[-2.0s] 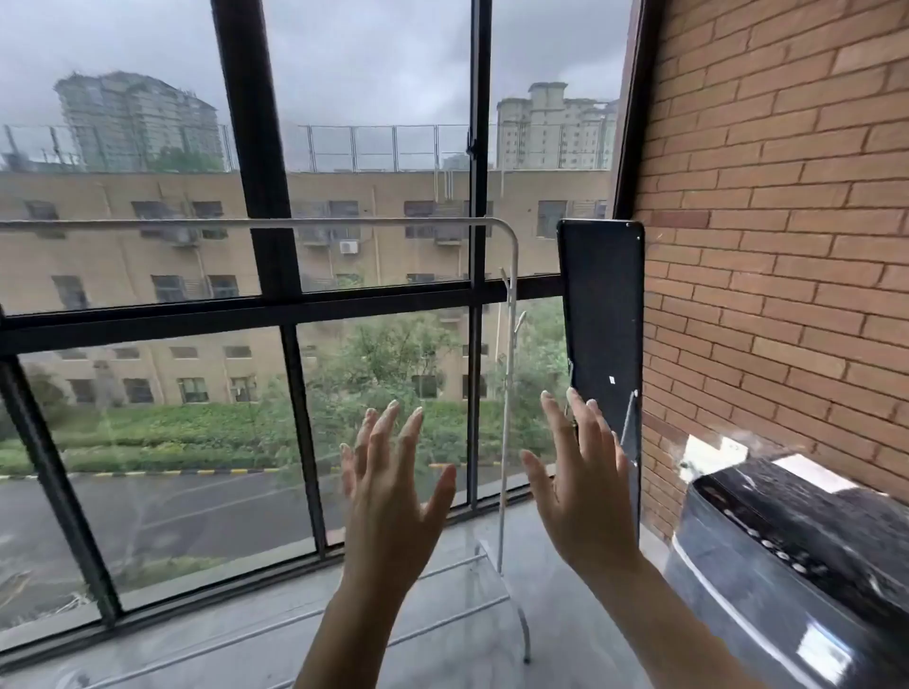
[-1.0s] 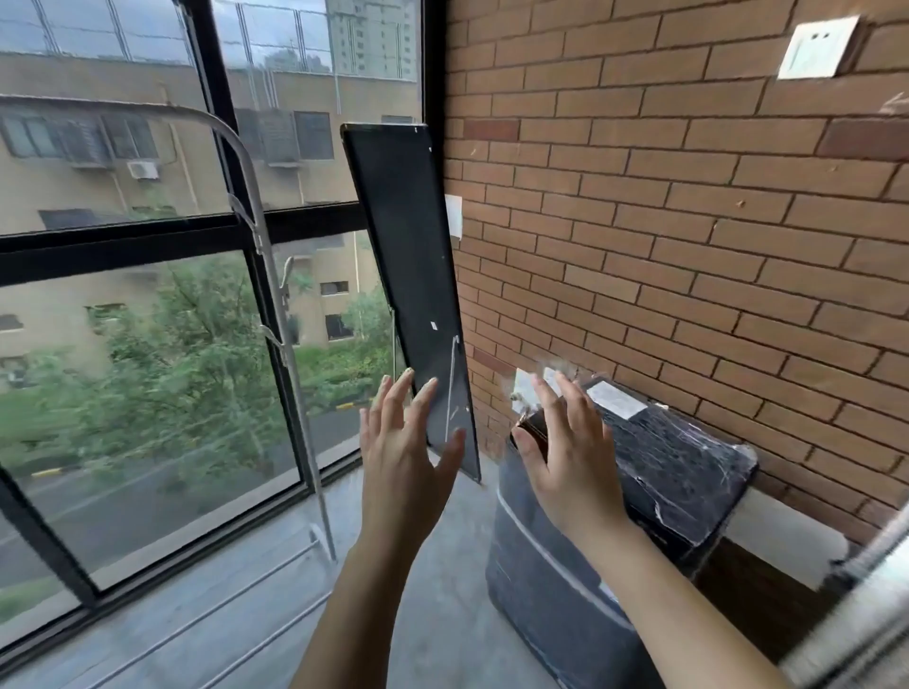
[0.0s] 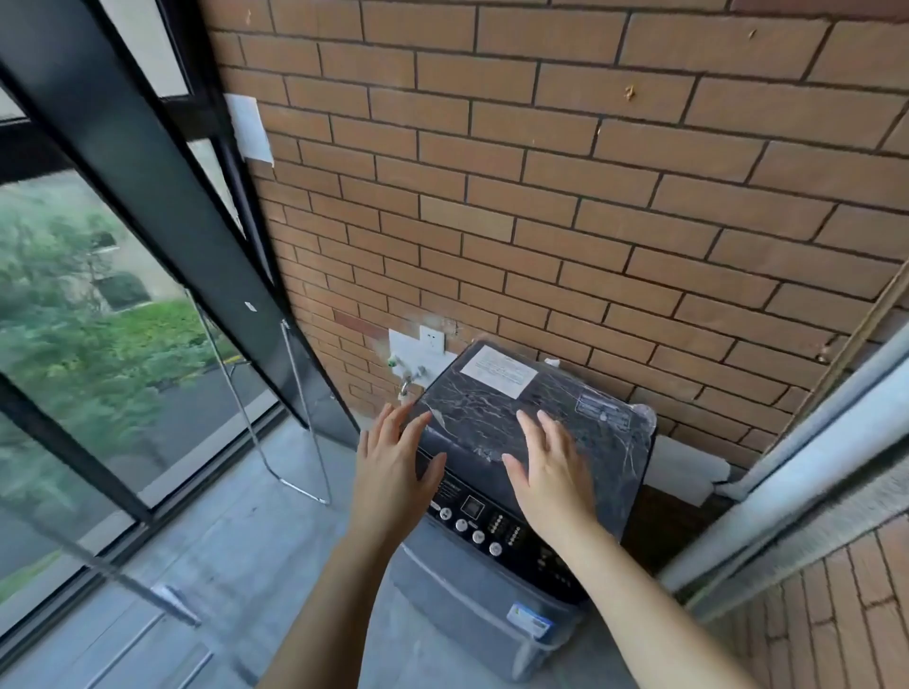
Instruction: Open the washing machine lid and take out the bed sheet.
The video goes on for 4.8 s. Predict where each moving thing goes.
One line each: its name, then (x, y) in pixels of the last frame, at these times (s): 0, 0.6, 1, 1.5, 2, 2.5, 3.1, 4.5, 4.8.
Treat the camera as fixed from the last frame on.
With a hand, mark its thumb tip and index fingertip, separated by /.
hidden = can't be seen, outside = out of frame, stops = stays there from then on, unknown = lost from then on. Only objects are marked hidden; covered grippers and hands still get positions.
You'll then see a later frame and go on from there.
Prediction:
dark translucent washing machine lid: (543, 429) (543, 429) (527, 427) (533, 405) (566, 353) (584, 331) (586, 328) (601, 330) (601, 330)
floral bed sheet: hidden hidden hidden (514, 459) (514, 459) (514, 459) (514, 459) (509, 485) (508, 484)
left hand: (440, 455)/(430, 413) (466, 462)/(456, 433) (459, 461)/(461, 428) (482, 391)/(482, 380) (534, 286)/(533, 280) (548, 270)/(574, 231) (558, 274)/(579, 234) (491, 484)/(488, 452) (489, 481)/(484, 460)
right hand: (507, 451)/(522, 409) (496, 460)/(497, 438) (495, 444)/(498, 437) (522, 403)/(512, 372) (574, 355)/(581, 302) (606, 299)/(610, 253) (619, 299)/(621, 255) (538, 492)/(524, 457) (534, 473)/(529, 467)

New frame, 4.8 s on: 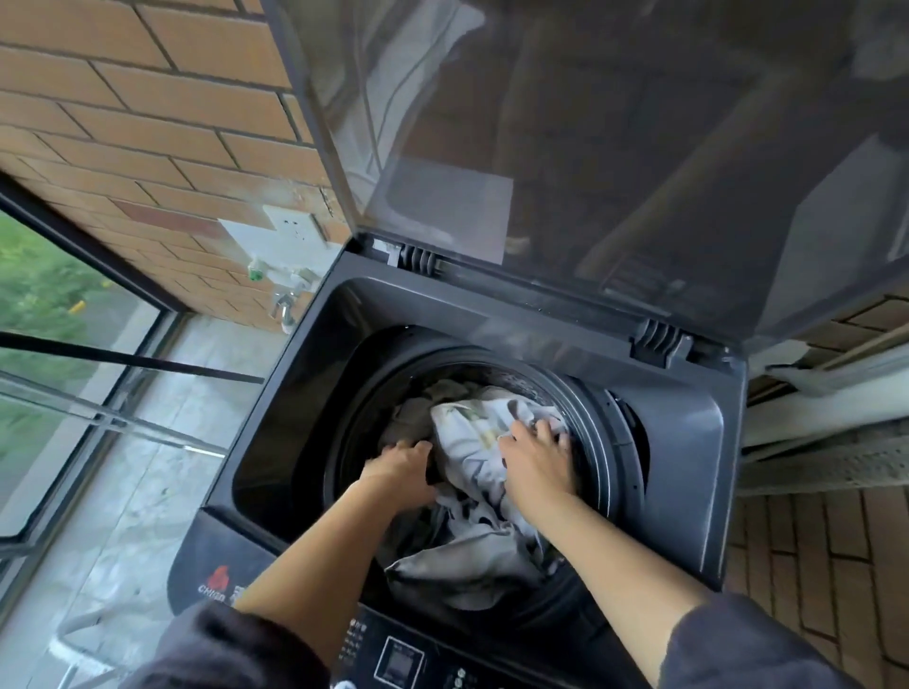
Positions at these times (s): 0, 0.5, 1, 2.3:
floral bed sheet: (472, 490) (475, 531) hidden (298, 338)
left hand: (438, 492)/(426, 441) (483, 521)/(460, 380) (401, 247)/(448, 130) (71, 76)/outside
right hand: (514, 460)/(502, 442) (520, 431)/(524, 427) unknown

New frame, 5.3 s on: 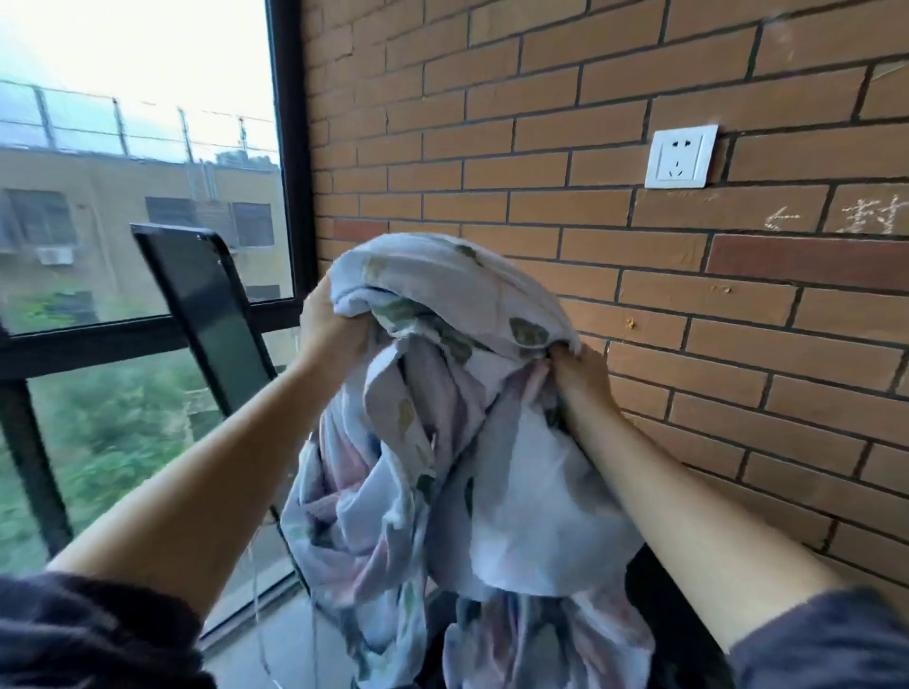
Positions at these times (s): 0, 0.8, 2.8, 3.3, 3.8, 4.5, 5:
floral bed sheet: (454, 462) (128, 549) outside outside outside outside outside
left hand: (387, 292)/(381, 279) outside unknown
right hand: (555, 348)/(539, 352) (229, 292)/(235, 312) outside unknown

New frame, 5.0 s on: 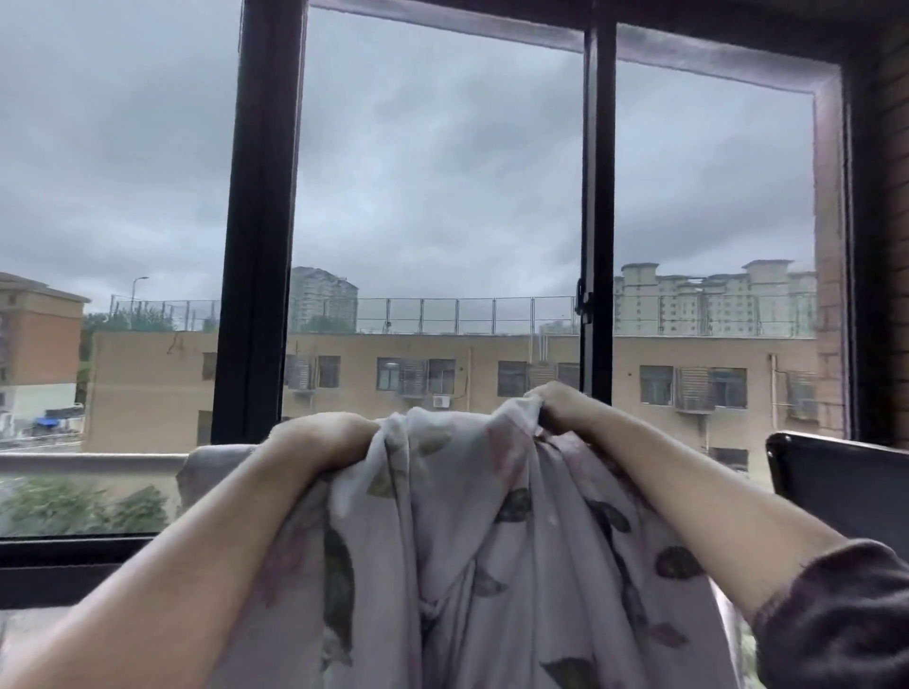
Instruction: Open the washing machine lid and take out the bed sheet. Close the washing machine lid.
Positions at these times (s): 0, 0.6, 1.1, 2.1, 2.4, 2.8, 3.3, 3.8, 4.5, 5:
floral bed sheet: (469, 547) (445, 644) outside stops
left hand: (374, 368)/(372, 381) (423, 606)/(386, 524) outside unknown
right hand: (535, 415)/(529, 432) (593, 653)/(581, 567) unknown

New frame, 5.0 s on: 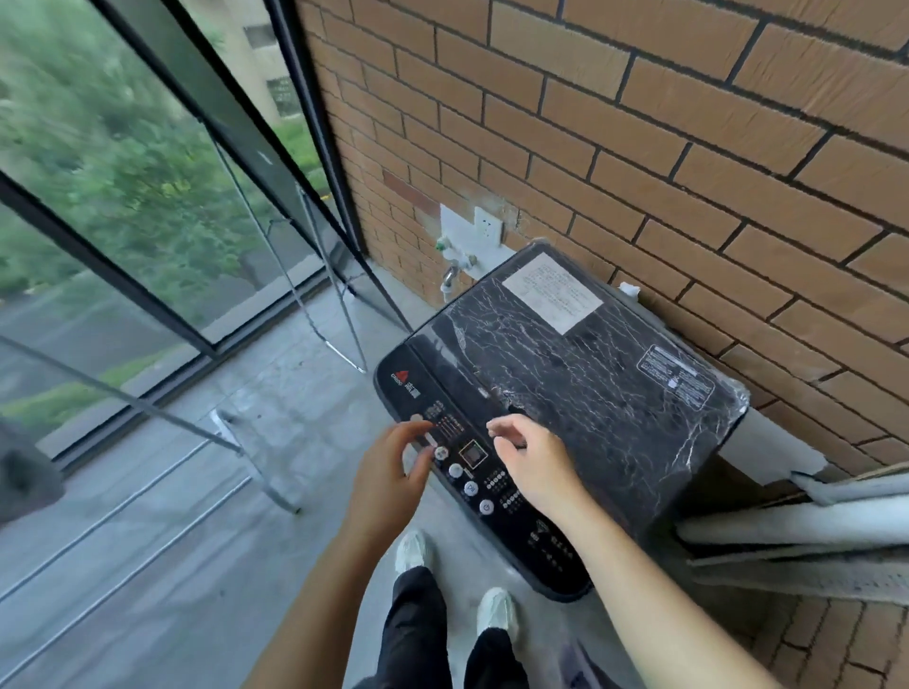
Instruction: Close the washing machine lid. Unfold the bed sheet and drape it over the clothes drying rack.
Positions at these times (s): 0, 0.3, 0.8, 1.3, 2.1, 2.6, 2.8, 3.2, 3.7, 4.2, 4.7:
floral bed sheet: (26, 472) (26, 472) (26, 472) (26, 472) hidden hidden hidden hidden hidden hidden outside
left hand: (429, 446)/(433, 423) (267, 526)/(268, 499) outside unknown
right hand: (498, 440)/(483, 429) (363, 483)/(344, 477) outside outside unknown

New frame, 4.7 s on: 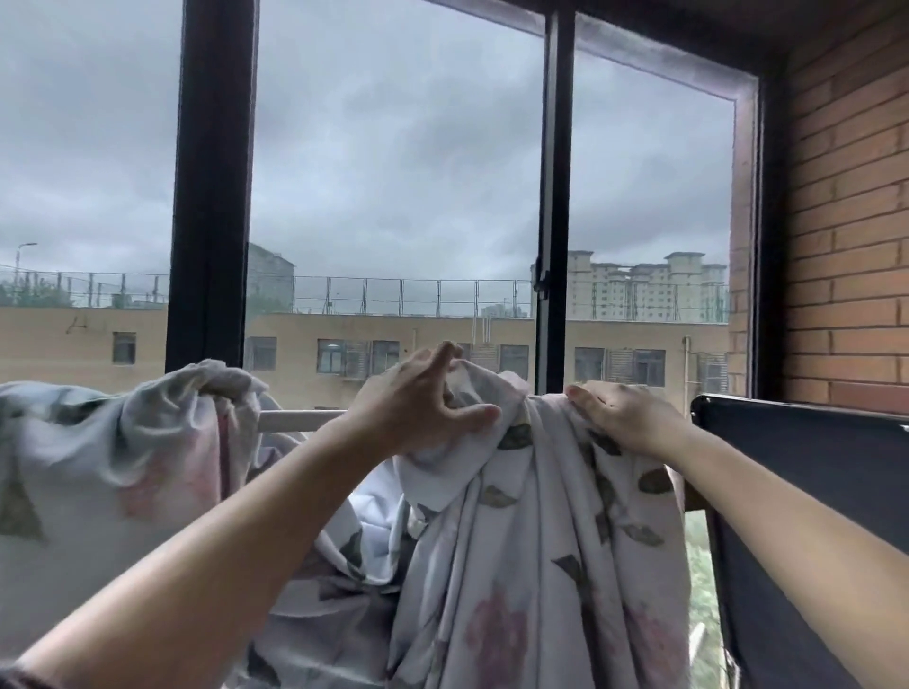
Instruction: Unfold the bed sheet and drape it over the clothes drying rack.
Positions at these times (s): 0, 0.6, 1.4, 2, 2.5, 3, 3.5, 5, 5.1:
floral bed sheet: (398, 540) (407, 529) (377, 534) (347, 553) (295, 550) (298, 518) (336, 535) (390, 537) (387, 546)
left hand: (500, 411)/(471, 354) (381, 331)/(367, 342) (408, 380)/(391, 380) (191, 491)/(92, 376) (16, 366)/outside outside/(6, 309) (89, 463)/(89, 365) (131, 384)/(103, 428) (119, 371)/(87, 421)
right hand: (567, 385)/(574, 406) (573, 378)/(577, 411) (535, 392)/(541, 409) (277, 414)/(286, 370) (174, 341)/(177, 361) (120, 337)/(150, 323) (196, 361)/(193, 378) (117, 412)/(133, 444) (114, 411)/(131, 440)

